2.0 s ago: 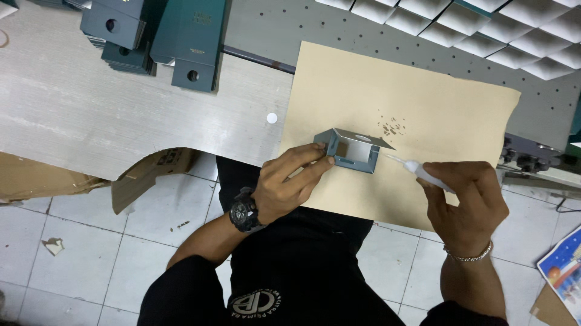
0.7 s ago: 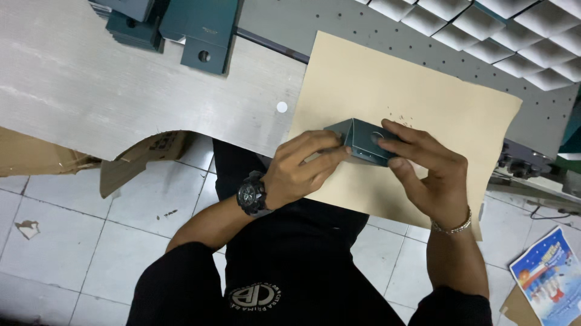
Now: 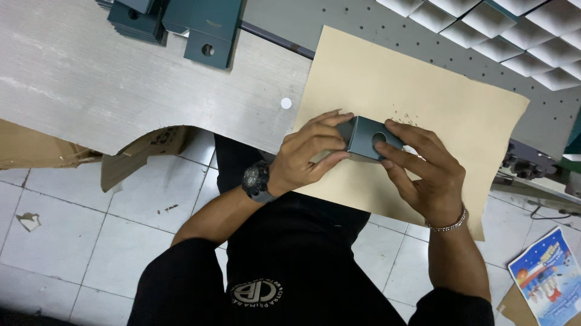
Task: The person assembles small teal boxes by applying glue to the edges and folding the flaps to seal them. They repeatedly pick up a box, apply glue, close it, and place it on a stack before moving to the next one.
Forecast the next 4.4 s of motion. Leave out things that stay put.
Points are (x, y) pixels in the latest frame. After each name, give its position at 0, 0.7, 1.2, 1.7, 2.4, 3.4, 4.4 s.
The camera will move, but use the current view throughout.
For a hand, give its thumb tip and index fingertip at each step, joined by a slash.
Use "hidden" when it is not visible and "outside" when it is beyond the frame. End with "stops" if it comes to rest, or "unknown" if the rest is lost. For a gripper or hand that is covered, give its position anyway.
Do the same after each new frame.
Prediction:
teal cardboard box: (370, 139) (371, 140) (370, 139) (372, 139) (372, 138) (368, 128) (382, 134)
left hand: (353, 153)/(349, 146) (353, 152)/(360, 149) (351, 155)/(362, 153) (353, 154)/(362, 154) (353, 153)/(360, 152) (356, 146)/(363, 138) (328, 130)/(340, 77)
right hand: (385, 154)/(377, 148) (383, 156)/(374, 148) (384, 156)/(375, 148) (377, 164)/(386, 149) (370, 164)/(378, 150) (368, 156)/(430, 135) (412, 191)/(463, 172)

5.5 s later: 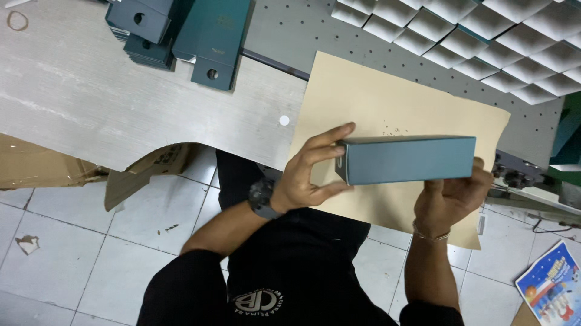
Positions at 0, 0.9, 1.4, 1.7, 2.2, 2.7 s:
teal cardboard box: (406, 159) (392, 161) (395, 166) (394, 165) (385, 167) (380, 171)
left hand: (353, 186)/(342, 151) (348, 160)/(349, 138) (350, 162)/(353, 140) (337, 155)/(348, 137) (331, 144)/(339, 123) (333, 154)/(342, 124)
right hand: (432, 171)/(462, 174) (406, 183)/(419, 187) (400, 189)/(413, 195) (403, 191)/(415, 194) (401, 189)/(414, 197) (405, 194)/(407, 213)

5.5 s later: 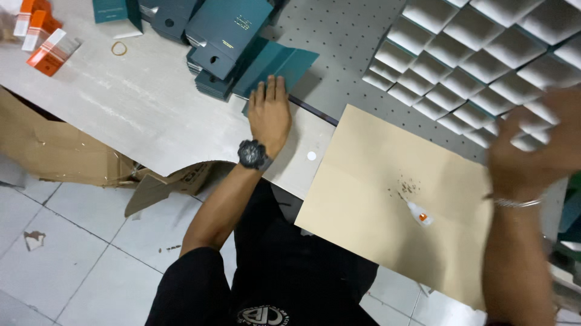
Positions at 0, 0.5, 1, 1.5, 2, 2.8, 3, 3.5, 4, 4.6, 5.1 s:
teal cardboard box: (277, 72) (371, 204) (397, 179) (399, 180) (396, 176) (402, 188) (399, 191) (402, 187) (403, 188) (404, 187) (414, 188)
left hand: (282, 98)/(279, 78) (342, 172)/(350, 180) (350, 153)/(364, 125) (388, 232)/(403, 148) (386, 180)/(360, 141) (377, 202)/(387, 194) (379, 204)/(383, 195) (380, 203)/(383, 199) (374, 200)/(380, 199) (377, 199)/(383, 199) (385, 199)/(389, 200)
right hand: (495, 114)/(518, 103) (433, 171)/(372, 155) (409, 204)/(404, 192) (354, 230)/(416, 160) (364, 197)/(387, 194) (391, 214)/(395, 211) (389, 215)/(397, 212) (395, 214)/(393, 204) (419, 210)/(449, 191) (448, 210)/(432, 194) (420, 220)/(429, 213)

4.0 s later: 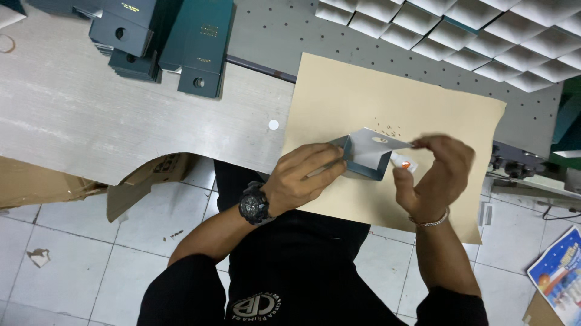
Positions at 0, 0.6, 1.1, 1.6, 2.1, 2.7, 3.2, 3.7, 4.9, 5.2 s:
white glue bottle: (404, 164) (404, 164) (414, 165) (439, 198) (403, 177) (401, 179) (401, 178) (405, 168) (404, 173) (406, 168)
right hand: (393, 170)/(425, 141) (427, 163)/(409, 145) (406, 166)/(414, 157) (429, 199)/(444, 189) (399, 176)/(405, 169) (398, 178)/(405, 175) (397, 176)/(405, 172) (401, 169)/(407, 162) (398, 172)/(407, 165) (402, 168)/(408, 162)

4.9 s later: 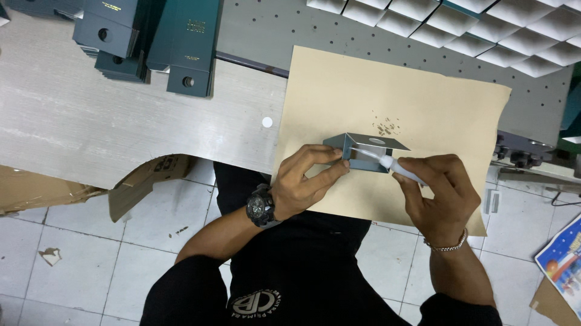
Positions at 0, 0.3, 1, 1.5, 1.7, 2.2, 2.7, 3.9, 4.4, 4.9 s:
white glue bottle: (400, 169) (403, 164) (408, 181) (429, 184) (442, 182) (437, 175) (421, 160) (407, 158) stops
teal cardboard box: (365, 153) (364, 154) (363, 153) (370, 149) (377, 150) (383, 149) (385, 149) (385, 149) (388, 149) outside
left hand: (344, 164)/(347, 162) (343, 165)/(347, 163) (344, 163)/(347, 161) (345, 162)/(347, 161) (344, 161)/(348, 162) (343, 163)/(347, 163) (344, 163)/(350, 164) (332, 139)/(338, 137) (342, 125)/(346, 113) (275, 116)/(273, 105)
right hand: (395, 168)/(403, 160) (398, 163)/(404, 157) (406, 179)/(414, 174) (425, 181)/(436, 177) (439, 178)/(449, 175) (434, 169)/(446, 167) (419, 163)/(427, 155) (393, 140)/(380, 130) (418, 118)/(405, 120) outside

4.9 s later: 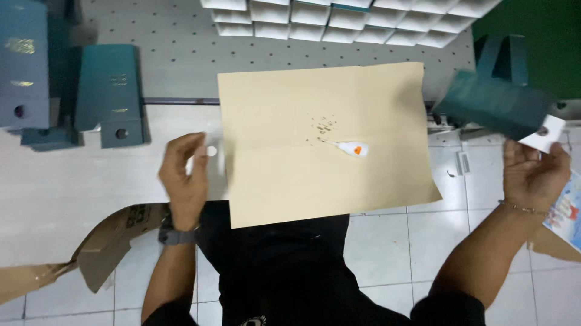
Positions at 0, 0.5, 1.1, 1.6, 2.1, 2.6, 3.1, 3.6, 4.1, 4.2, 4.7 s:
teal cardboard box: (497, 107) (500, 118) (480, 127) (468, 125) stops
teal cardboard box: (111, 93) (111, 93) (111, 93) (111, 93) (111, 93) (121, 83) (146, 79) (279, 142) (254, 188) (248, 181) (263, 149)
left hand: (204, 146)/(201, 137) (196, 154)/(196, 146) (203, 146)/(204, 140) (205, 143)/(207, 138) (198, 154)/(199, 150) (155, 97)/(99, 90) (128, 120)/(127, 104) (253, 188)/(258, 172) (214, 153)/(243, 140) (229, 162)/(237, 145) (250, 163)/(226, 120)
right hand: (551, 144)/(546, 138) (512, 155)/(511, 143) (461, 165)/(456, 163) (453, 161)/(450, 157) (439, 151)/(437, 155) (506, 185)/(498, 175) (369, 157)/(369, 143) (262, 185)/(291, 99) (257, 199)/(245, 201) (255, 196)/(240, 199) (287, 165)/(304, 148)

